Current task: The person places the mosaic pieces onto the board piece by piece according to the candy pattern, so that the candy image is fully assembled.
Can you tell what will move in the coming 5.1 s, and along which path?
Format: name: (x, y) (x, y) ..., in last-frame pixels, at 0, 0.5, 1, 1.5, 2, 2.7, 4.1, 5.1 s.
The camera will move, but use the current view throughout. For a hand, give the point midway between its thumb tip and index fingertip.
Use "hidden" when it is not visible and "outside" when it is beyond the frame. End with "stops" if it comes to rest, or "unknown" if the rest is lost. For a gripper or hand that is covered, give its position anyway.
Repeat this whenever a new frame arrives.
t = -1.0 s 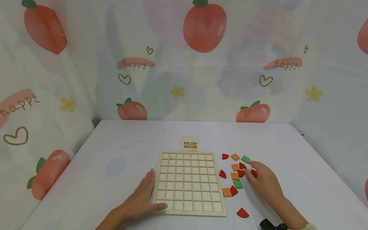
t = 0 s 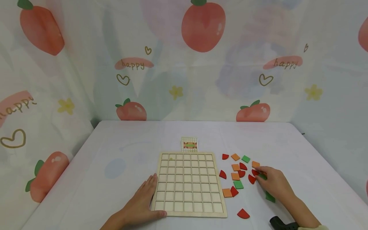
red quarter-circle mosaic piece: (255, 172) (255, 172) (255, 170) (244, 167) (233, 166) (221, 168) (216, 172) (214, 172)
right hand: (261, 173) (261, 174) (261, 172) (251, 168) (239, 167) (226, 169) (223, 170) (221, 170)

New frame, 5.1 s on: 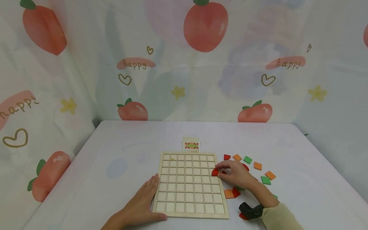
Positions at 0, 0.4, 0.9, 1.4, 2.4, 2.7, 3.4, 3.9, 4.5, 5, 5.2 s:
right hand: (222, 171) (221, 170) (221, 170) (221, 170) (228, 169) (238, 167) (253, 165) (261, 163) stops

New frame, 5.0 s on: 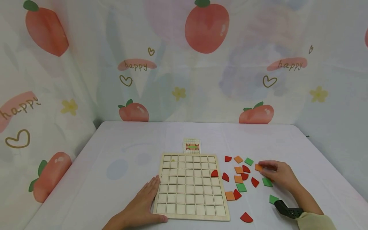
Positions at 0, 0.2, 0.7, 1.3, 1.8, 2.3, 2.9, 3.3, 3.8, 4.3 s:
orange square mosaic piece: (259, 167) (259, 167) (250, 166) (240, 167) (233, 167) (229, 168) (224, 172) (219, 175) (217, 177) (216, 180)
right hand: (264, 167) (264, 166) (255, 164) (246, 167) (239, 166) (235, 167) (230, 170) (225, 174) (222, 176) (222, 179)

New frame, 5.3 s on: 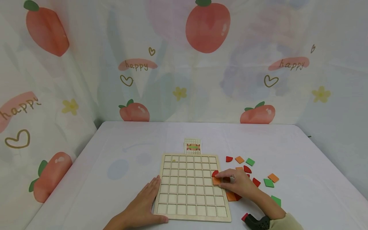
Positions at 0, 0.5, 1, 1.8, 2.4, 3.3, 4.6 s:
red quarter-circle mosaic piece: (229, 159) (229, 159) (229, 159) (229, 159) (229, 159) (228, 160) (225, 169)
right hand: (223, 180) (223, 180) (227, 172) (233, 162) (234, 158) (233, 158) (230, 167)

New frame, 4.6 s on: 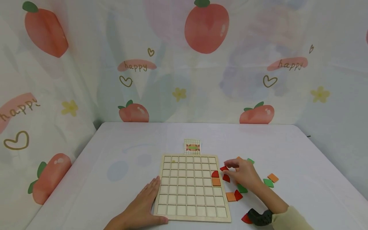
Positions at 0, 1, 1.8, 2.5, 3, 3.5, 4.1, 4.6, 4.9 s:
red quarter-circle mosaic piece: (224, 169) (220, 184) (220, 188) stops
right hand: (229, 167) (225, 183) (224, 188) (226, 189) (224, 190) (224, 190) (225, 186) (231, 173) (232, 170)

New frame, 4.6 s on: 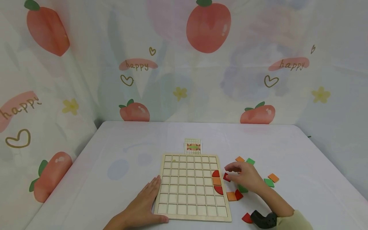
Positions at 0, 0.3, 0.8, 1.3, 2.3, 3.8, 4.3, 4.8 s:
red quarter-circle mosaic piece: (227, 177) (227, 177) (227, 177) (226, 176) (221, 170) (207, 172) stops
right hand: (231, 172) (233, 170) (231, 174) (230, 175) (225, 169) (211, 171) stops

